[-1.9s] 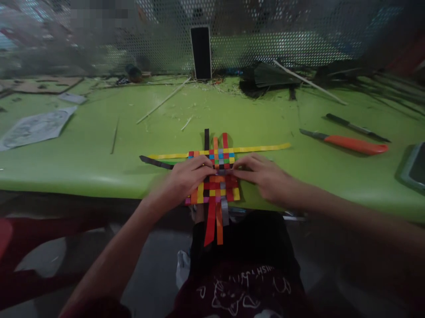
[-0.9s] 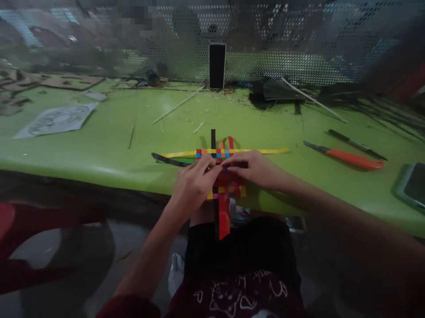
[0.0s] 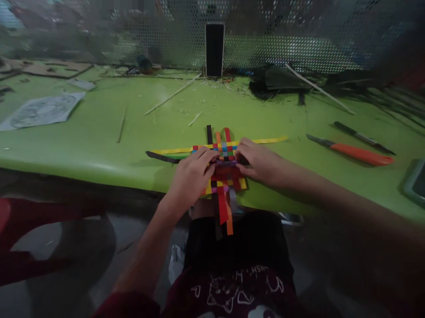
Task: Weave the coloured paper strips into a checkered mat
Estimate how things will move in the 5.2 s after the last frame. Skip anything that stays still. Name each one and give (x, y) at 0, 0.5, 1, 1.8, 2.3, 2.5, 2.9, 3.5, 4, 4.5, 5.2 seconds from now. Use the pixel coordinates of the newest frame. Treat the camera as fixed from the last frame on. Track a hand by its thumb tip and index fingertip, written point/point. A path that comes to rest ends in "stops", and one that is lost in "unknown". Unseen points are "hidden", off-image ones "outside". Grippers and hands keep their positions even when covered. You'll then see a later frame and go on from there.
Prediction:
multicoloured woven paper mat: (218, 170) (220, 170) (220, 172) (223, 177) stops
left hand: (211, 162)/(220, 157) (217, 162)/(221, 163) (222, 169)/(224, 170) (234, 186)/(240, 175) (232, 185)/(242, 174) (231, 183)/(243, 176) (232, 184)/(241, 174) (232, 185)/(239, 175) (231, 184)/(241, 175) (232, 185)/(241, 173) (229, 185)/(238, 186)
right hand: (235, 165)/(237, 164) (236, 171)/(245, 168) (251, 162)/(242, 163) (244, 173)/(256, 178) (243, 172)/(257, 179) (244, 171)/(256, 180) (243, 171)/(258, 178) (244, 172)/(257, 179) (244, 171)/(256, 179) (245, 172)/(255, 179) (249, 173)/(252, 174)

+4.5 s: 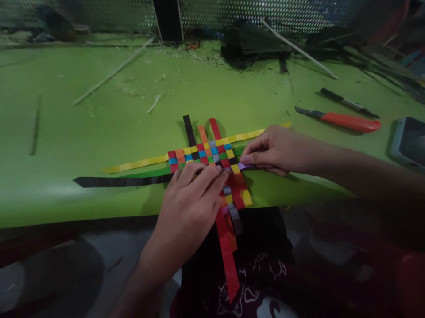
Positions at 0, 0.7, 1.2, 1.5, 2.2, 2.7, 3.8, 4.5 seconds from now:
left hand: (220, 185)/(229, 168) (216, 186)/(228, 184) (215, 183)/(224, 184) (215, 182)/(221, 180) (215, 182)/(219, 180) (215, 178)/(220, 175) (207, 168)/(211, 175) (201, 174)/(201, 184)
right hand: (235, 165)/(248, 171) (240, 165)/(244, 165) (241, 163)/(236, 164) (239, 172)/(228, 170) (239, 173)/(228, 169) (242, 165)/(224, 158) (254, 174)/(231, 168) (254, 181)/(231, 171)

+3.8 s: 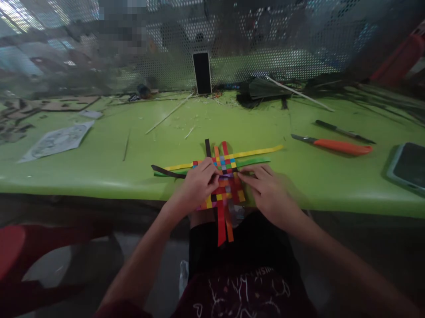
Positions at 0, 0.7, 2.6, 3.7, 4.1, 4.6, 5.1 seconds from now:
multicoloured woven paper mat: (217, 182) (215, 182) (218, 175) (217, 170) (217, 169) (217, 170) (221, 173)
left hand: (217, 174)/(219, 179) (212, 178)/(212, 184) (219, 172)/(223, 175) (224, 176)/(222, 167) (221, 177)/(218, 170) (218, 176)/(215, 169) (222, 178)/(221, 171)

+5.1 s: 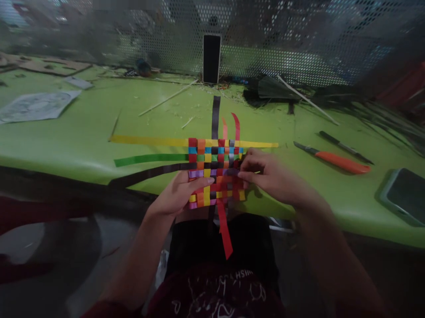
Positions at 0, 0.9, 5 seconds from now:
multicoloured woven paper mat: (216, 172) (214, 171) (214, 163)
right hand: (236, 171)/(244, 181) (229, 168)/(240, 172) (230, 167)/(230, 165)

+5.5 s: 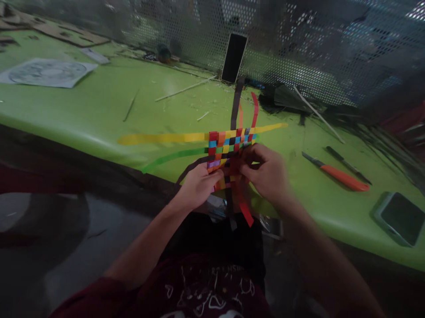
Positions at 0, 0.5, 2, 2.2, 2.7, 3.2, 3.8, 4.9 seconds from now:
multicoloured woven paper mat: (229, 160) (230, 163) (236, 166) (238, 167) (241, 167) (245, 165) (247, 163) (322, 147)
left hand: (225, 170)/(229, 164) (231, 173)/(231, 169) (243, 167)/(239, 158) (240, 164)/(239, 156) (244, 168)/(242, 167) (231, 155)/(224, 154) (224, 149)/(220, 154) (240, 167)/(231, 151)
right hand: (242, 164)/(244, 164) (244, 163)/(241, 167) (248, 165)/(245, 161) (245, 169)/(244, 162) (246, 166)/(243, 166) (257, 162)/(255, 156) (268, 166)/(266, 157) (339, 167)/(348, 153)

